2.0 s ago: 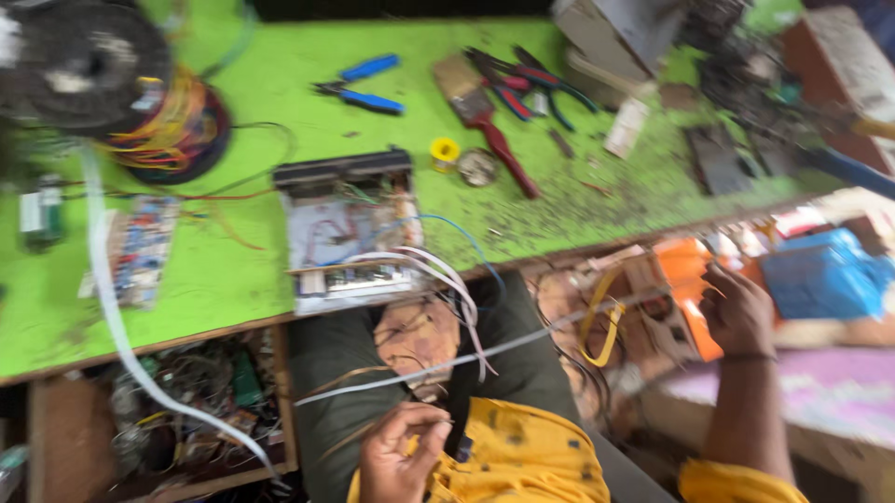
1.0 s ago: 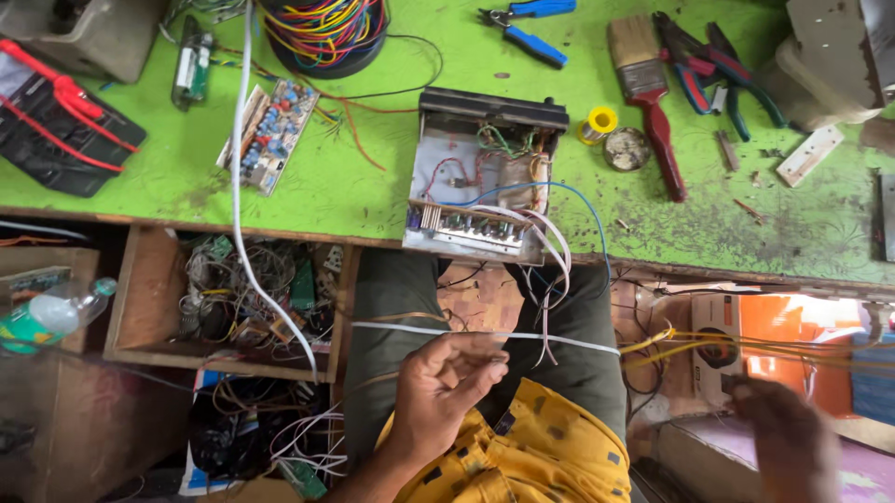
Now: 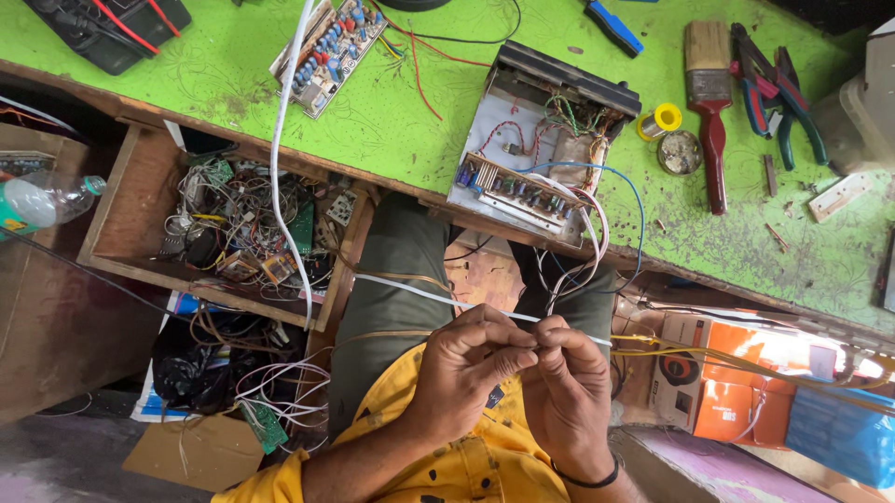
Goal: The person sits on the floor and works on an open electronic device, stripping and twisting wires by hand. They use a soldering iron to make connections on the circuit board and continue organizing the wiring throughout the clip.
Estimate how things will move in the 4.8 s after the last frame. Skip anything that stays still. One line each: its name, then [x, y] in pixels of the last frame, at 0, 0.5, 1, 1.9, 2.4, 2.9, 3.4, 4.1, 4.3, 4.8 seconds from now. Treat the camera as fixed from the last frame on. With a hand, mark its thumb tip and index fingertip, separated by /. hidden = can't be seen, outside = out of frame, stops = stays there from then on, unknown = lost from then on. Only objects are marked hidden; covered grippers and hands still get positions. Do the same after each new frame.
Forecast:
pinkish-white speaker wires: [601, 231] [599, 230] [596, 235] [578, 242] [562, 253] [563, 250] [583, 232] [586, 224] [589, 227] [590, 231]
left hand: [530, 357]/[530, 348] [528, 357]/[530, 344] [534, 377]/[538, 364] [551, 354]/[557, 336] [539, 355]/[552, 344] [521, 351]/[548, 342] [534, 384]/[534, 359] [526, 374]/[526, 351] [531, 360]/[524, 348] [524, 334]/[507, 355]
right hand: [551, 354]/[549, 341] [549, 355]/[546, 340] [556, 350]/[538, 373] [576, 358]/[564, 346] [554, 363]/[561, 353] [549, 376]/[561, 364] [547, 376]/[541, 376] [540, 365]/[537, 357] [540, 359]/[542, 348] [530, 361]/[537, 345]

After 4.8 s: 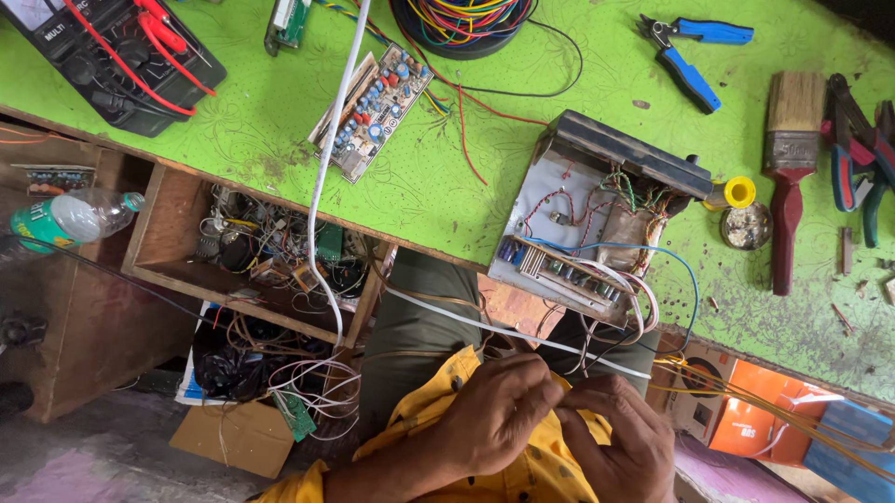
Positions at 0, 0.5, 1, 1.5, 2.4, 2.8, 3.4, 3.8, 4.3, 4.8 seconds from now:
open metal amplifier chassis with black front: [597, 217] [597, 217] [597, 217] [597, 217] [635, 172] [639, 166] stops
thin blue wire: [671, 254] [671, 254] [671, 254] [671, 254] [671, 254] [671, 254] [614, 224] [703, 272] [591, 250] [641, 225]
thin black wire: hidden hidden hidden hidden hidden hidden hidden [669, 343] [601, 299] [552, 268]
pinkish-white speaker wires: [645, 296] [644, 294] [642, 289] [642, 289] [642, 289] [539, 238] [555, 225] [554, 217] [550, 245] [550, 245]
left hand: [562, 389]/[541, 404] [556, 400]/[544, 395] [565, 393]/[556, 340] [547, 330]/[533, 277] [471, 215]/[448, 248] [484, 309]/[466, 270] [533, 288]/[538, 263] [532, 273]/[531, 246] [443, 327]/[460, 323] [395, 298]/[383, 237]
right hand: [564, 408]/[573, 395] [560, 408]/[572, 393] [686, 360]/[686, 361] [760, 218]/[790, 195] [646, 242]/[703, 213] [496, 312]/[507, 287] [529, 282]/[522, 290] [683, 284]/[656, 276] [557, 283]/[541, 279] [679, 278]/[685, 252]

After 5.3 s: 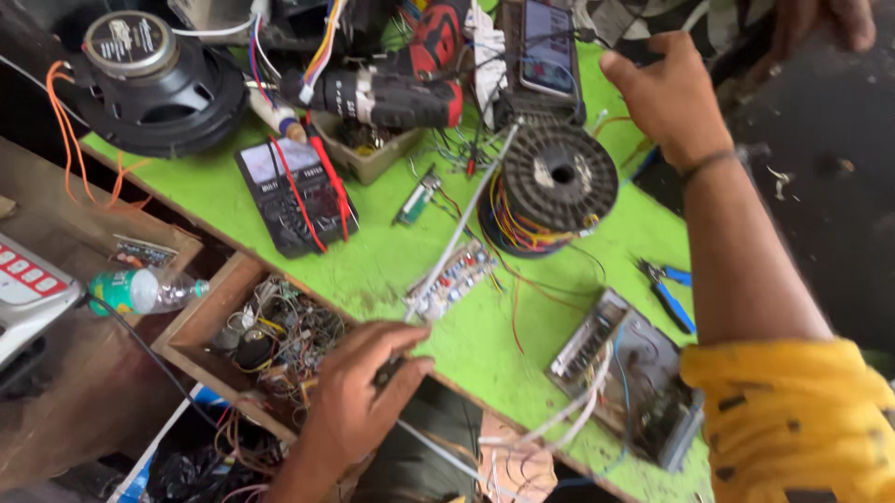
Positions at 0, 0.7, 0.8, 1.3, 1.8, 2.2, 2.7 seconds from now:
smartphone: [547, 49] [563, 65] [575, 74] [621, 128] [579, 118] stops
thick white power cable: [445, 258] [446, 304] [437, 305] [430, 306] [439, 301] [450, 300] [455, 292]
left hand: [422, 363]/[417, 333] [385, 394]/[384, 371] [387, 392]/[384, 367] [390, 389]/[391, 360] [383, 388]/[380, 360] [385, 385]/[382, 364] [404, 376]/[400, 354]
right hand: [595, 50]/[650, 32] [523, 61]/[591, 25] [539, 65]/[623, 16] [589, 119]/[659, 63] [598, 73]/[638, 59] [511, 33]/[583, 7] [492, 26]/outside

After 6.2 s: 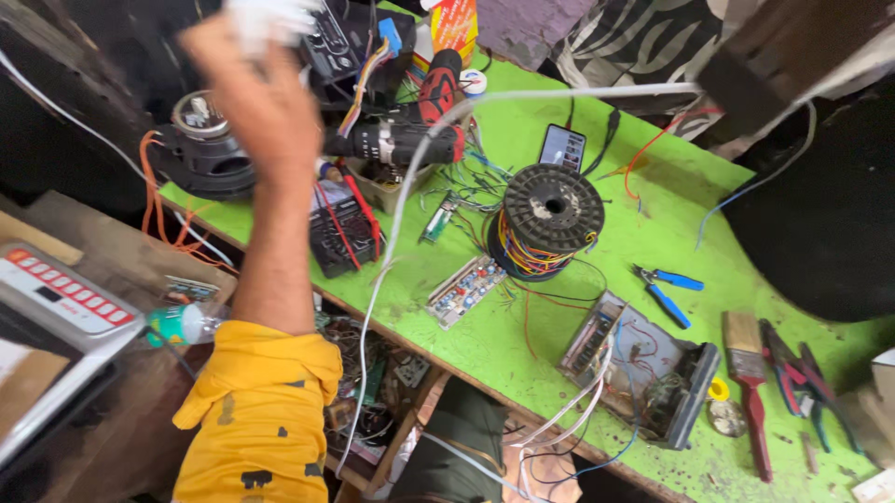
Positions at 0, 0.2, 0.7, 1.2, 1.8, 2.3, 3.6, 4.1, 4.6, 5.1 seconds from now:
ribbed metal power supply: hidden hidden hidden [515, 408] [445, 311] [456, 351] [439, 308] stops
white socket board: [273, 20] [121, 33] hidden hidden hidden hidden hidden hidden hidden hidden
red wire: hidden hidden hidden outside [455, 439] [438, 476] [386, 433] [382, 454] [392, 453] [401, 446]
left hand: [269, 48]/[235, 32] [101, 28]/[59, 20] unknown

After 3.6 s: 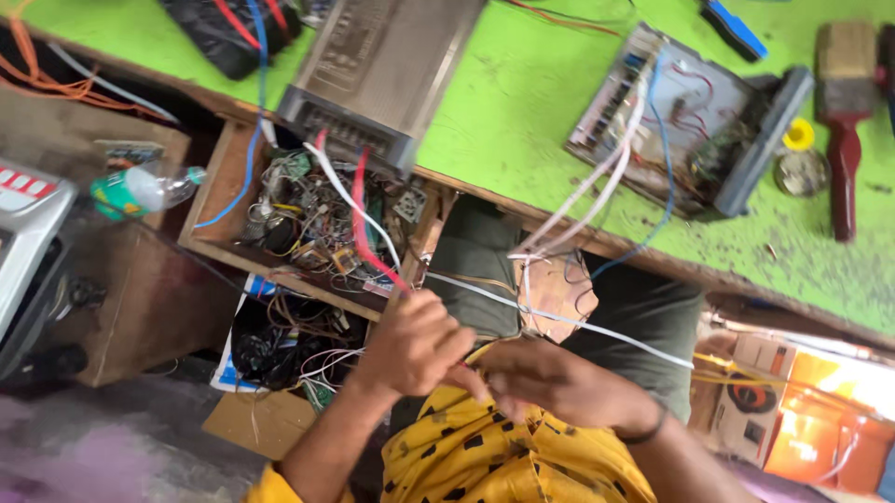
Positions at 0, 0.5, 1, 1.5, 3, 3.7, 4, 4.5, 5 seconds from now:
red wire: [369, 258] [367, 280] [377, 277] [385, 268] [415, 234] [408, 245] stops
left hand: [486, 384]/[468, 330] [454, 343]/[455, 301] [434, 306]/[424, 308] [431, 287]/[427, 299] [494, 295]/[486, 292] [512, 335]/[505, 326] [521, 355]/[513, 341] [517, 358]/[507, 349] [509, 365]/[508, 348]
right hand: [500, 391]/[486, 397] [561, 359]/[553, 356] [495, 337]/[501, 328] [518, 373]/[499, 355] outside [584, 362]/[575, 352] [540, 357]/[535, 338] [540, 354]/[540, 342] [524, 348]/[517, 365]

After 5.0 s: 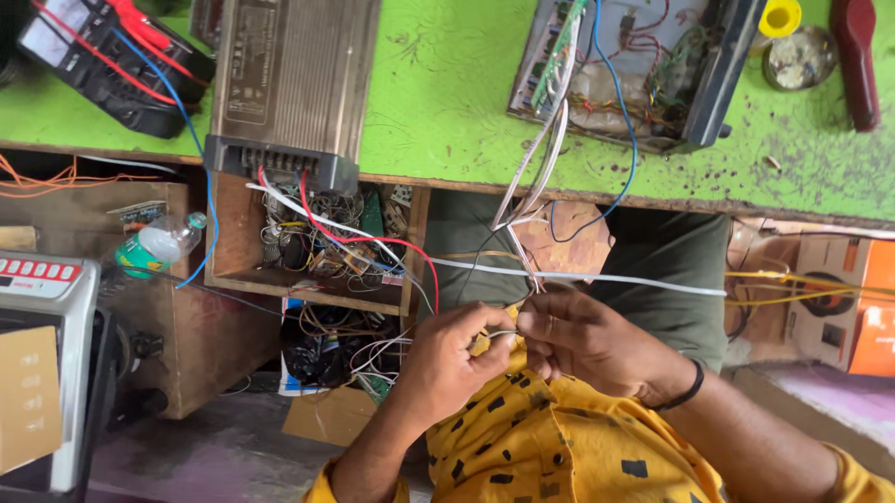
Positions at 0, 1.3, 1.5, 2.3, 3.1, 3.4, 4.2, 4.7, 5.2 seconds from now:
red wire: [380, 240] [365, 230] [382, 235] [414, 228] [399, 225] [421, 218] [415, 238] [420, 216] [409, 234]
thin blue wire: [632, 137] [632, 137] [632, 137] [688, 88] [578, 147] [534, 154] stops
thin black wire: [564, 195] [564, 195] [564, 195] [564, 195] [616, 191] [609, 184] [579, 211] [594, 186] [588, 198]
left hand: [510, 340]/[505, 324] [477, 249]/[499, 247] [428, 243]/[443, 237] [623, 294]/[626, 264] [582, 267]/[579, 252] [583, 290]/[594, 271] [578, 298]/[582, 288] [562, 296]/[577, 275] [563, 280]/[569, 265]
right hand: [527, 317]/[524, 335] [611, 235]/[606, 230] [564, 264]/[572, 231] [601, 345]/[607, 323] [671, 271]/[667, 246] [624, 292]/[619, 275] [606, 299]/[610, 278] [582, 309]/[579, 292] [593, 283]/[597, 270]

